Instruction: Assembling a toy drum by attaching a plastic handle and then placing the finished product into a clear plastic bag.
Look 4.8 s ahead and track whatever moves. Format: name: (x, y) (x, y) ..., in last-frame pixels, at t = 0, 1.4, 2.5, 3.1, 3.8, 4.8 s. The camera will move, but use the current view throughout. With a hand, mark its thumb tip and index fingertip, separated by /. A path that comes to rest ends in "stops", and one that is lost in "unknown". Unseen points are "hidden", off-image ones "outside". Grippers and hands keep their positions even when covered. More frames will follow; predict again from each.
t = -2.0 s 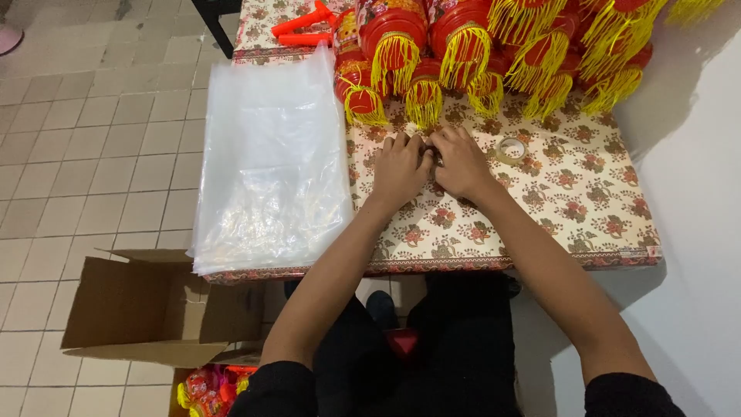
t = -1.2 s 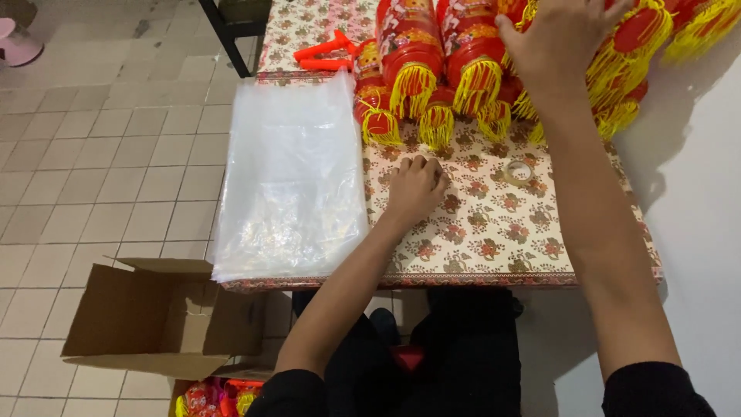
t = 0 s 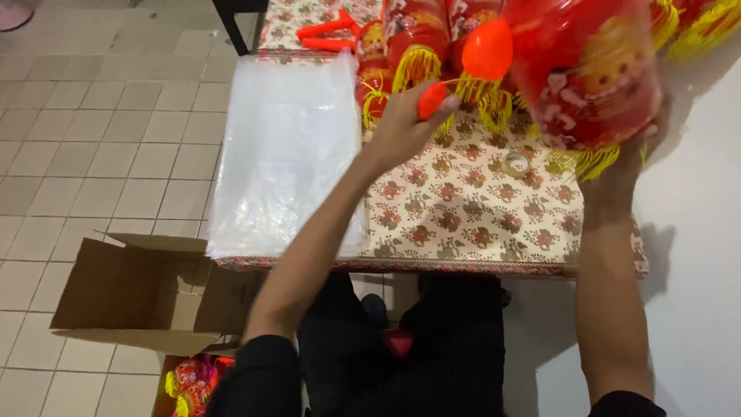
red printed toy lantern with yellow tassels: (585, 72) (426, 153) stops
orange plastic tube handle: (431, 101) (422, 225) (420, 228) (420, 232) (422, 218) (415, 222)
orange heart-shaped plastic piece on a cord: (487, 50) (429, 196) (424, 193) (424, 199) (421, 186) (423, 174)
left hand: (456, 99)/(447, 118) (425, 236)/(425, 215) (424, 239)/(417, 224) (425, 251)/(418, 230) (426, 230)/(422, 222) (409, 208)/(429, 209)
right hand: (647, 129)/(645, 79) (438, 218)/(447, 229) (428, 217)/(425, 215) (420, 232)/(427, 216) (423, 219)/(424, 199) (456, 188)/(466, 167)

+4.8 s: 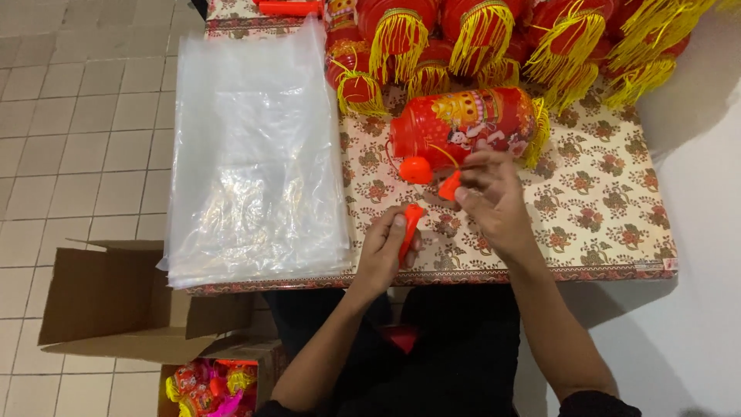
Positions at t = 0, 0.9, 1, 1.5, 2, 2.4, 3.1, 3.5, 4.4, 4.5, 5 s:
orange plastic tube handle: (409, 232) (418, 228) (427, 231) (415, 244) (382, 237) (409, 237) (486, 205) (472, 198) (453, 228) (444, 225) (449, 219)
orange heart-shaped plastic piece on a cord: (416, 170) (370, 206) stops
left hand: (400, 216)/(424, 213) (424, 230)/(429, 215) (436, 237)/(438, 213) (415, 240)/(426, 233) (377, 234)/(391, 227) (404, 241)/(416, 230) (455, 236)/(438, 212) (446, 237)/(434, 217) (439, 228)/(447, 207) (432, 225)/(442, 207) (430, 242)/(395, 205)
right hand: (456, 191)/(468, 161) (457, 192)/(484, 153) (454, 209)/(447, 196) (460, 191)/(458, 185) (409, 245)/(410, 235) (408, 234)/(416, 208) (491, 199)/(505, 167) (468, 191)/(471, 167) (444, 237)/(449, 238) (446, 237)/(450, 240) (475, 212)/(487, 197)

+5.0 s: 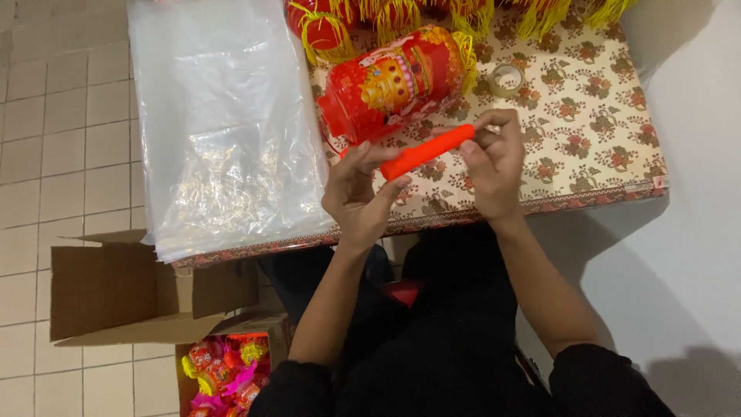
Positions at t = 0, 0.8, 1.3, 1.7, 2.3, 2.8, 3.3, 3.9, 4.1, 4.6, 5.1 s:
red printed toy lantern with yellow tassels: (395, 85) (395, 85) (395, 85) (395, 85) (395, 85) (411, 81) (408, 81) (419, 82) stops
orange plastic tube handle: (427, 152) (412, 149) (420, 160) (412, 165) (391, 176) (395, 181) (397, 181) (398, 186) (400, 189) (400, 190) (409, 183)
orange heart-shaped plastic piece on a cord: (350, 158) (350, 158) (350, 158) (350, 158) (350, 158) (421, 168) (416, 176) (425, 183) (424, 174) (426, 176) (424, 170)
left hand: (410, 179)/(369, 142) (413, 166)/(380, 131) (419, 166)/(407, 132) (426, 177)/(427, 151) (396, 192)/(397, 166) (397, 194)/(396, 171) (400, 189)/(399, 169) (404, 197)/(392, 166) (410, 201)/(393, 180) (407, 200)/(401, 178) (403, 195)/(402, 178)
right hand: (453, 141)/(465, 125) (413, 162)/(439, 120) (415, 167)/(422, 142) (408, 181)/(420, 161) (407, 171)/(415, 149) (422, 171)/(422, 154) (422, 181)/(425, 166) (427, 181)/(428, 167) (429, 185)/(429, 168) (431, 183)/(432, 164) (431, 180)/(434, 153)

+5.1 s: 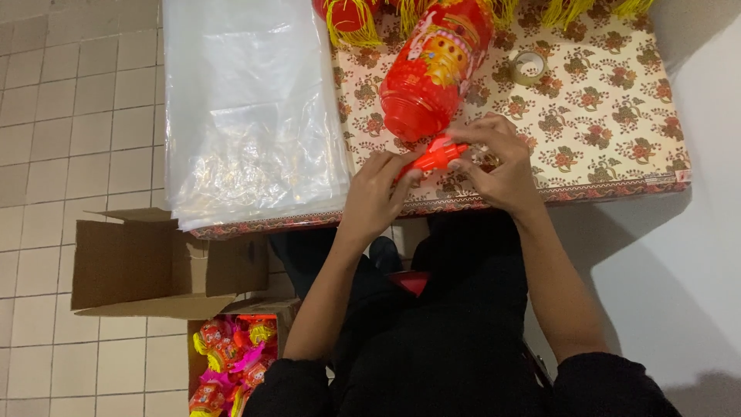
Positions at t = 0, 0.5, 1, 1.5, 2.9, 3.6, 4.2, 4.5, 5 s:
orange plastic tube handle: (425, 163) (434, 162) (436, 162) (438, 162) (442, 170) (435, 166) (449, 169) (442, 179) (482, 187)
orange heart-shaped plastic piece on a cord: (441, 151) (450, 149) (444, 147) (447, 151) (450, 157) (458, 152) (462, 159) (458, 143) (447, 146)
left hand: (418, 174)/(418, 158) (419, 175)/(425, 157) (423, 171)/(430, 161) (425, 168)/(429, 154) (433, 163)/(424, 175) (444, 169)/(438, 152) (445, 176)/(439, 170) (459, 181)/(440, 156) (451, 184)/(454, 166)
right hand: (447, 161)/(452, 134) (449, 167)/(456, 142) (446, 165)/(457, 125) (448, 164)/(459, 133) (448, 161)/(467, 159) (450, 163)/(467, 152) (457, 168)/(464, 151) (457, 156)/(478, 116) (475, 152)/(465, 143)

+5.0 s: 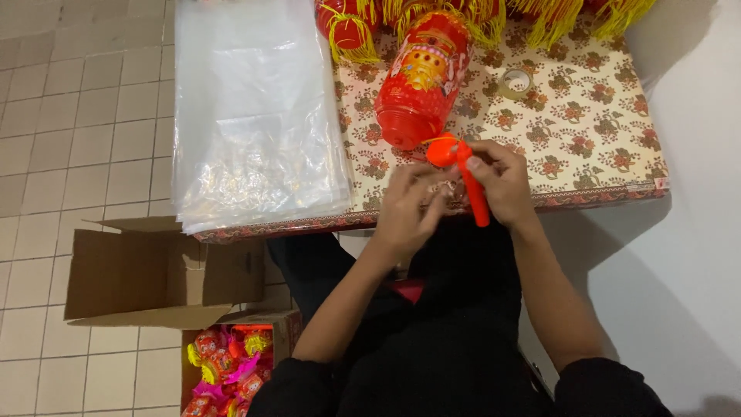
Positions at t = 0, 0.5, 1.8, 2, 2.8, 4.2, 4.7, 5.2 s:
orange plastic tube handle: (475, 191) (479, 204) (474, 167) (475, 182) (482, 175) hidden hidden (511, 175)
orange heart-shaped plastic piece on a cord: (442, 152) (437, 164) (426, 172) (432, 174) (445, 168) (452, 166) (453, 166) (465, 171)
left hand: (446, 188)/(449, 172) (430, 169)/(436, 151) (407, 173)/(413, 156) (414, 180)/(416, 163) (402, 164)/(388, 155) (423, 162)/(414, 146) (424, 157)/(415, 143) (417, 153)/(409, 145)
right hand: (468, 158)/(459, 151) (463, 173)/(442, 174) (468, 165)/(453, 152) (430, 196)/(442, 154) (446, 188)/(444, 154) (459, 185)/(450, 152) (459, 187)/(451, 153) (466, 189)/(473, 153)

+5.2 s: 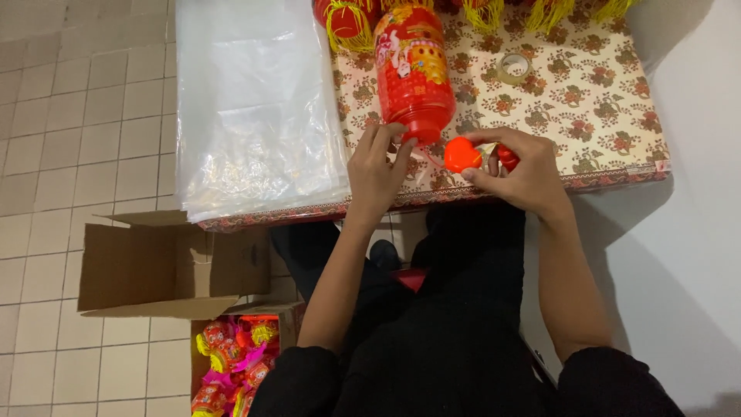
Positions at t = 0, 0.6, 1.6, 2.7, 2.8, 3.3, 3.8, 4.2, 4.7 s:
red printed toy lantern with yellow tassels: (413, 72) (428, 101) (328, 93) (329, 106) stops
orange plastic tube handle: (507, 158) (526, 176) (501, 136) (505, 171) (499, 157) (485, 173) (483, 187) (469, 187) (467, 191)
orange heart-shaped plastic piece on a cord: (461, 155) (489, 146) (448, 130) (438, 147) stops
left hand: (414, 139)/(405, 130) (448, 152)/(422, 116) (379, 126)/(387, 100) (446, 156)/(431, 133) stops
right hand: (462, 173)/(469, 137) (502, 152)/(494, 120) (469, 135)/(461, 117) (460, 134)/(458, 129) (457, 142)/(458, 137) (464, 137)/(457, 136) (453, 144)/(453, 144) stops

